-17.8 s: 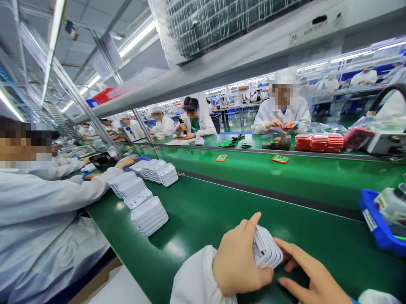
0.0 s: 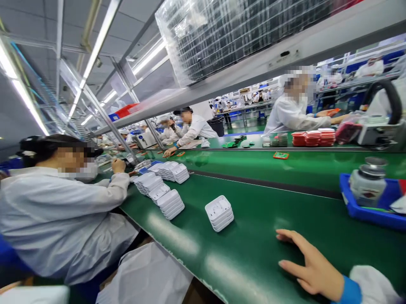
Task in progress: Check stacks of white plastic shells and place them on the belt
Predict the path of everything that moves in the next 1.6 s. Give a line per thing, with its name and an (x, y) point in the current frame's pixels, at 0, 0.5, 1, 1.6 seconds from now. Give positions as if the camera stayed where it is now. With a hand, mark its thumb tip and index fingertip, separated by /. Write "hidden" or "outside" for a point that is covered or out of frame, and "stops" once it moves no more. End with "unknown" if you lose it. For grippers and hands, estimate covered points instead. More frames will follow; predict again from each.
stack of white plastic shells: hidden (323, 243) (317, 243) (308, 250)
right hand: (286, 261)/(277, 235) (330, 277)/(321, 214) (345, 227)/(324, 206) (318, 229)/(317, 231)

